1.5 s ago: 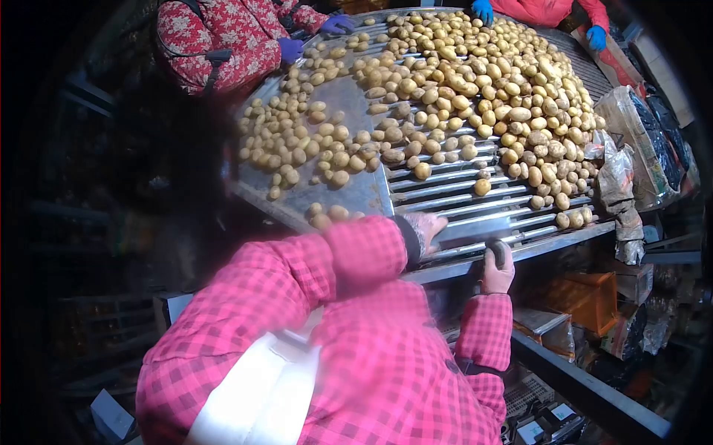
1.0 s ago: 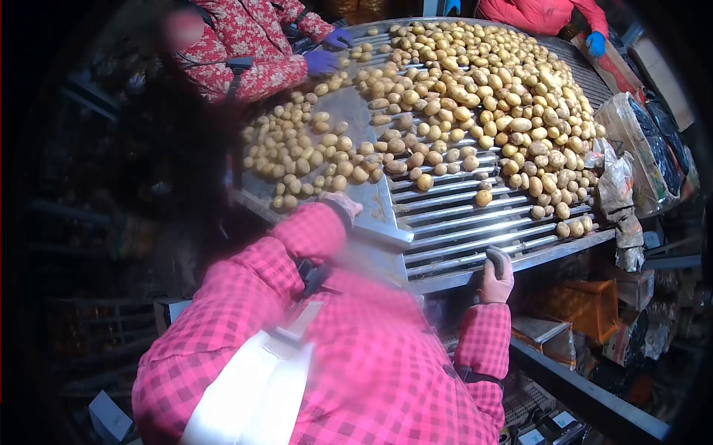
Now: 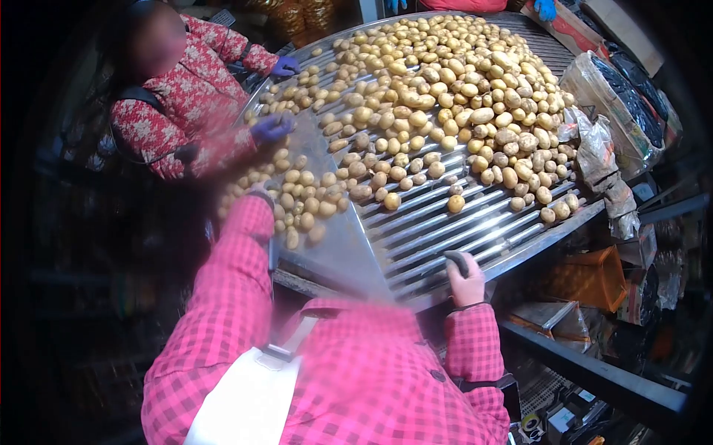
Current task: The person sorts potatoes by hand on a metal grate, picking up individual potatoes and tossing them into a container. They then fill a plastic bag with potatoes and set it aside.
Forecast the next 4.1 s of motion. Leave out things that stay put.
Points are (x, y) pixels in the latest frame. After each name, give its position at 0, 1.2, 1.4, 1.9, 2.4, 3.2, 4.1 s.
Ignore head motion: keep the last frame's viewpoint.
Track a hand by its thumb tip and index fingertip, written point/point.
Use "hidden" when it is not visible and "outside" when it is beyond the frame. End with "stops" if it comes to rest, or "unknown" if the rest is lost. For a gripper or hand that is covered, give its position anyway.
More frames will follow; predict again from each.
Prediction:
handful of brownish potatoes: hidden (440, 257) (448, 272) (443, 261) (461, 263) (340, 258) hidden
left hand: (270, 197)/(273, 189) (436, 254)/(446, 228) (438, 260)/(450, 229) (379, 212)/(383, 192) (414, 255)/(420, 235) (328, 255)/(344, 238) (219, 312)/(218, 311)
right hand: (450, 263)/(448, 255) (460, 245)/(437, 230) (458, 249)/(445, 237) (459, 251)/(444, 234) (467, 255)/(464, 234) (413, 275)/(426, 254) (406, 286)/(413, 279)

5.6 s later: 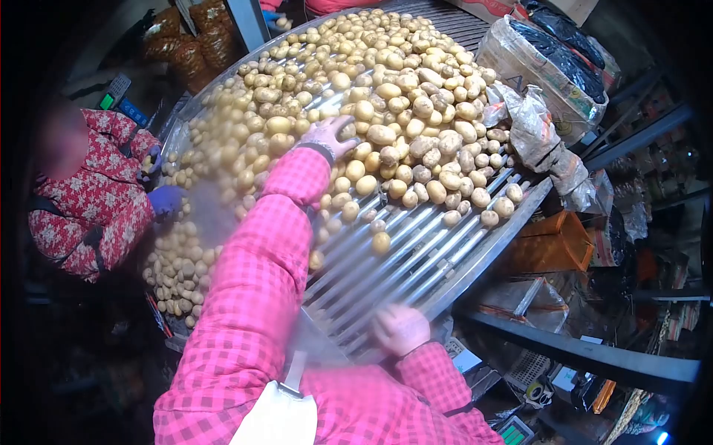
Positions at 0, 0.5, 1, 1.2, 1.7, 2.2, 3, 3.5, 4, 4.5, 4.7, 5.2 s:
pair of large yellow potatoes: hidden hidden hidden hidden hidden hidden (426, 310) (429, 301) (443, 328) (463, 334) (453, 346) (603, 266)
round yellow potato: hidden hidden hidden hidden hidden hidden hidden (396, 256) (417, 287) (433, 311) (427, 309) (411, 301)
left hand: (355, 143)/(348, 118) (375, 219)/(380, 189) (324, 168)/(321, 150) (375, 212)/(371, 194) (358, 183)/(342, 156) (374, 226)/(364, 195) (308, 145)/(310, 120) (388, 269)/(408, 246) (447, 327)/(467, 295) (426, 311)/(451, 298) (436, 319)/(458, 316) (432, 318)/(462, 313)
right hand: (377, 322)/(381, 318) (377, 323)/(379, 314) (377, 320)/(380, 317) (378, 322)/(381, 317) (378, 321)/(381, 315) (378, 322)/(380, 313) (466, 306)/(430, 289) (462, 303)/(434, 284) (470, 314)/(450, 300) (484, 327)/(474, 317) (479, 334)/(472, 327) (583, 300)/(567, 285)

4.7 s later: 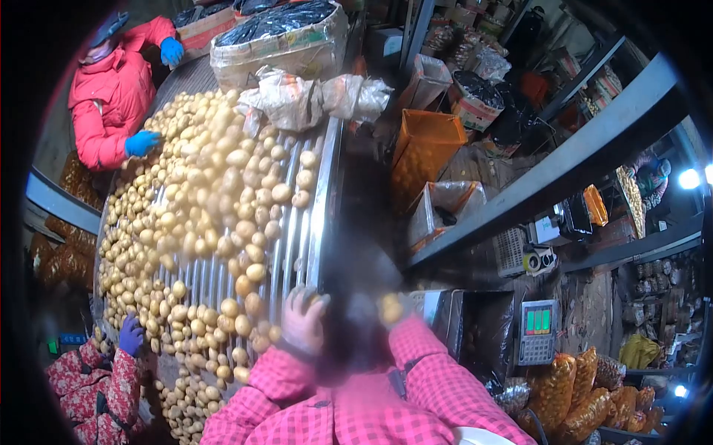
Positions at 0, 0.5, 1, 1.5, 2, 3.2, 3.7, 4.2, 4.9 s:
pair of large yellow potatoes: (391, 308) (449, 124) hidden hidden hidden hidden hidden hidden hidden
round yellow potato: (297, 313) (279, 318) (262, 323) outside outside hidden hidden hidden hidden
handful of yellow potatoes: hidden hidden hidden hidden hidden (291, 363) (247, 318) (262, 307) (481, 335)
left hand: (315, 313)/(324, 298) (314, 314)/(326, 292) (267, 338)/(252, 305) outside outside (235, 320)/(232, 299) (239, 335)/(227, 305) (263, 317)/(246, 282) (445, 354)/(442, 322)
right hand: (402, 280)/(391, 281) (458, 168)/(435, 172) (353, 275)/(344, 273) (297, 360)/(291, 351) (300, 353)/(294, 346) (283, 350)/(276, 347) (263, 310)/(248, 295) (265, 293)/(257, 286) (493, 339)/(482, 336)

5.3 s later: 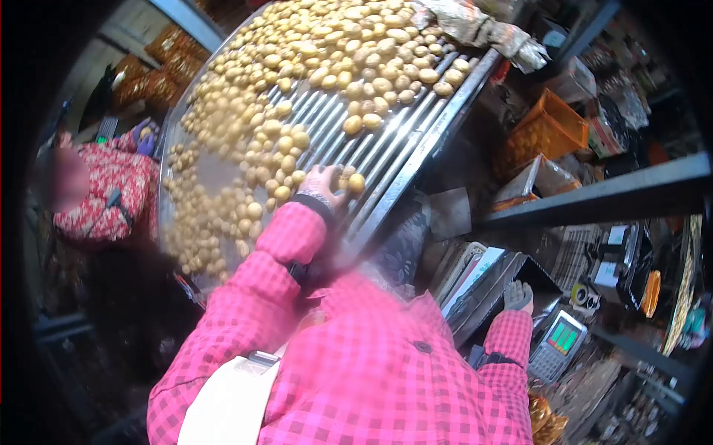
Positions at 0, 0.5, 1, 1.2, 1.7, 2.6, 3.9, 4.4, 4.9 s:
handful of yellow potatoes: hidden hidden hidden hidden hidden (356, 176) (508, 227) hidden hidden
left hand: (345, 193)/(341, 168) (204, 254)/(199, 245) (271, 368)/(271, 369) (260, 360)/(253, 360) (259, 184)/(250, 173) (352, 135)/(352, 113) (418, 159)/(422, 131) (370, 120)/(370, 105) (322, 113)/(317, 99)
right hand: (529, 287)/(522, 283) (379, 193)/(376, 179) (348, 216)/(339, 200) (351, 212)/(342, 198) (338, 200)/(338, 197) (351, 174)/(345, 163) (533, 228)/(523, 202) (530, 290)/(522, 290) (375, 158)/(371, 152)

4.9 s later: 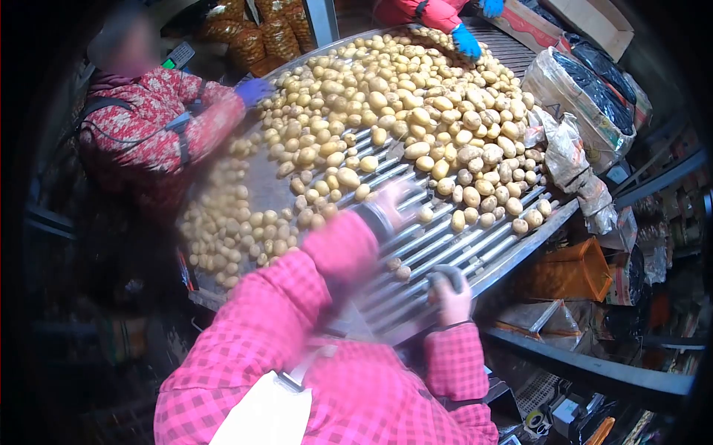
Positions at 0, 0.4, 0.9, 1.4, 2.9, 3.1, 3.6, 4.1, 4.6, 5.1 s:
small dark potato: (402, 273) (402, 273) (402, 273) (402, 273) hidden hidden (452, 267) hidden hidden hidden
handful of small brownish potatoes: hidden hidden hidden hidden hidden hidden (381, 241) (273, 295) (208, 327) hidden
left hand: (414, 208)/(415, 188) (348, 157)/(339, 142) (416, 256)/(422, 232) (352, 225)/(346, 199) (318, 203)/(319, 199) (324, 178)/(322, 167) (383, 235)/(390, 224) (379, 297)/(395, 282) (197, 320)/(199, 314) (225, 344)/(215, 337)
right hand: (440, 279)/(438, 270) (417, 289)/(415, 278) (417, 290)/(416, 278) (416, 289)/(417, 276) (397, 279)/(384, 267) (403, 293)/(391, 281) (442, 278)/(450, 256) (370, 328)/(381, 285) (382, 313)/(384, 300) (385, 317)/(384, 305)

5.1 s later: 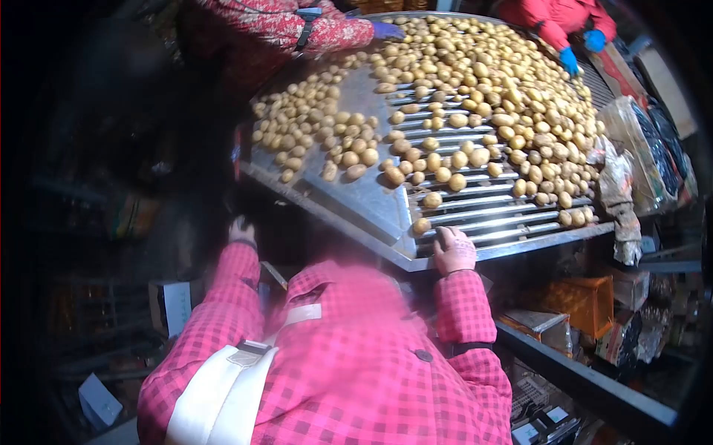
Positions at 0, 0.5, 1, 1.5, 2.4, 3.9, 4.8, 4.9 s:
handful of pale yellow potatoes: hidden hidden hidden (471, 240) (494, 228) (508, 250) hidden hidden
left hand: (251, 226)/(243, 217) (442, 183)/(452, 173) (453, 196)/(465, 177) (467, 178)/(477, 161) (494, 165)/(497, 157) (511, 235)/(533, 226) (468, 223)/(482, 216) (455, 185)/(469, 168)
right hand: (436, 239)/(439, 228) (439, 242)/(439, 229) (447, 229)/(453, 215) (480, 222)/(480, 213) (517, 228)/(502, 213) (525, 251)/(510, 231) (483, 388)/(474, 386) (510, 356)/(505, 354)

